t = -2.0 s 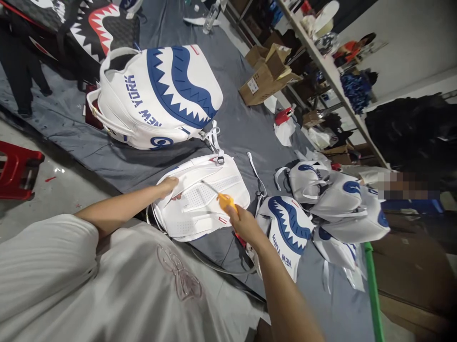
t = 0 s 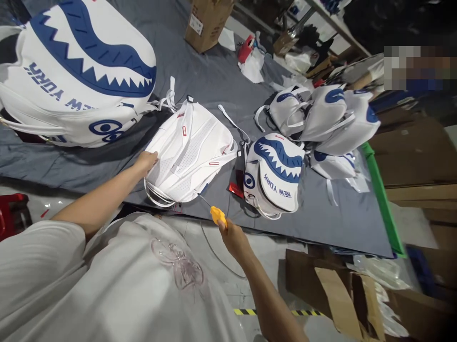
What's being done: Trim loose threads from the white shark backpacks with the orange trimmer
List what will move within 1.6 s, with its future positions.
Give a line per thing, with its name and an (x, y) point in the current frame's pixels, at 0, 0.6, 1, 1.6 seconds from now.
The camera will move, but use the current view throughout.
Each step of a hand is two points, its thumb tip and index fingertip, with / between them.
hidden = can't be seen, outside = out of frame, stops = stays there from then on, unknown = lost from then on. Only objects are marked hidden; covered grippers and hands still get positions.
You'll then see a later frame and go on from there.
orange trimmer tool with hose: (218, 217) (194, 208) (203, 210) (201, 202)
left hand: (155, 149)/(158, 151) (158, 152)/(162, 157) (159, 150)/(170, 157) (159, 149)/(171, 157)
right hand: (219, 220)/(219, 224) (191, 214)/(194, 217) (199, 215)/(203, 218) (198, 210)/(202, 213)

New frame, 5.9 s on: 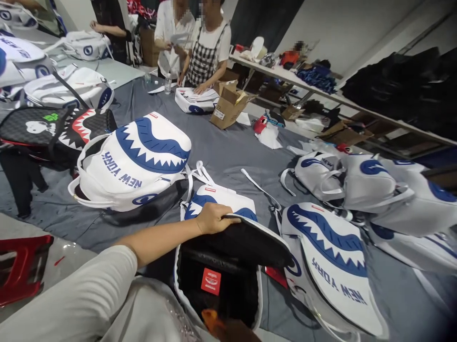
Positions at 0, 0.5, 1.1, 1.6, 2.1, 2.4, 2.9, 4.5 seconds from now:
orange trimmer tool with hose: hidden hidden (211, 332) (211, 272) (226, 276) (245, 301) (222, 265) (265, 283)
white shark backpack: (220, 247) (215, 237) (211, 238) (227, 255) (232, 260) (234, 259) (237, 252) (227, 241)
left hand: (240, 221)/(226, 224) (223, 217)/(211, 229) (218, 214)/(205, 225) (226, 230)/(211, 237) (229, 223)/(213, 230) (232, 228)/(217, 234) (226, 227)/(215, 233) (214, 301)/(214, 291)

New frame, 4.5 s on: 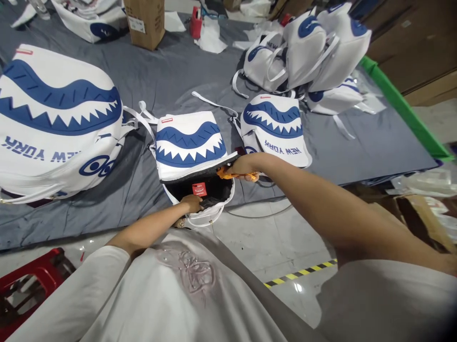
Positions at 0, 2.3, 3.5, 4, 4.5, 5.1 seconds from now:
orange trimmer tool with hose: (228, 173) (452, 173) (219, 187) (208, 182) (224, 189) (196, 152)
white shark backpack: (193, 161) (297, 116) (291, 124) stops
white shark backpack: (57, 119) (57, 119) (59, 136) (94, 128) (164, 178) (157, 180)
left hand: (204, 208)/(203, 203) (241, 129)/(242, 134) (95, 168)/(74, 157) (99, 104)/(92, 125) (94, 160)/(95, 164) (133, 185)/(129, 176)
right hand: (225, 174)/(236, 176) (394, 166)/(395, 165) (215, 193)/(212, 196) (208, 185)/(204, 185) (227, 190)/(220, 195) (194, 157)/(197, 166)

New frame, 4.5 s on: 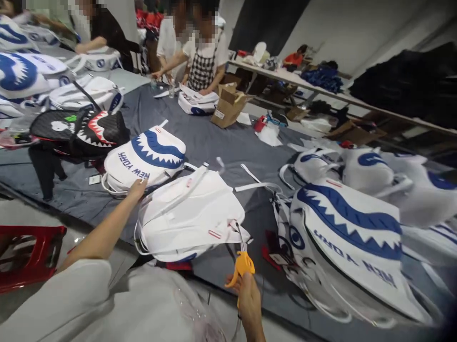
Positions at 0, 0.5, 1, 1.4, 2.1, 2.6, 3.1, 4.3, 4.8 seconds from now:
orange trimmer tool with hose: (243, 265) (231, 212) (209, 207) (216, 209) (251, 267) (254, 248) (227, 290) (219, 273) (220, 272)
white shark backpack: (191, 217) (185, 215) (184, 214) (184, 215) (194, 216) (197, 217) (205, 218) (221, 218) (221, 215)
left hand: (155, 175)/(151, 177) (166, 207)/(166, 199) (161, 201)/(166, 213) (176, 222)/(175, 208) (186, 221)/(187, 227) (210, 247)/(212, 232) (165, 213)/(167, 219) (183, 214)/(196, 227) (182, 212)/(196, 222)
right hand: (248, 268)/(236, 269) (228, 215)/(226, 224) (206, 210)/(208, 220) (216, 210)/(219, 218) (254, 264)/(255, 279) (253, 246)/(259, 256) (226, 297)/(223, 299) (216, 280)/(223, 282) (215, 274)/(221, 279)

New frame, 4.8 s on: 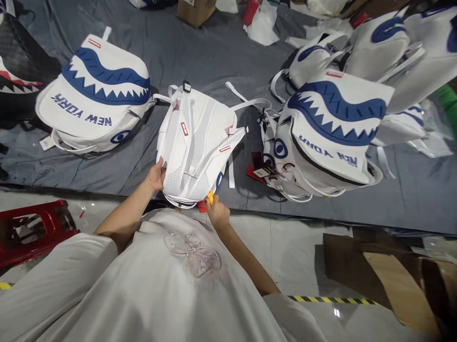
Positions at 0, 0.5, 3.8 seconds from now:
orange trimmer tool with hose: (211, 198) (221, 212) (206, 177)
white shark backpack: (199, 145) (196, 147) (179, 148)
left hand: (162, 157)/(179, 163) (158, 156)/(177, 163) (182, 196)/(181, 185)
right hand: (206, 200)/(213, 202) (220, 219)/(222, 221) (201, 177)/(211, 183)

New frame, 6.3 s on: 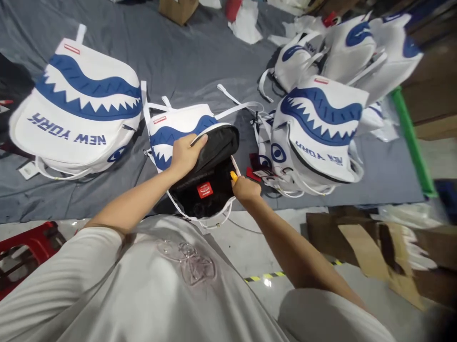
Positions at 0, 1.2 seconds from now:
white shark backpack: (191, 161) (211, 168)
left hand: (205, 135)/(190, 151) (230, 163)/(211, 171)

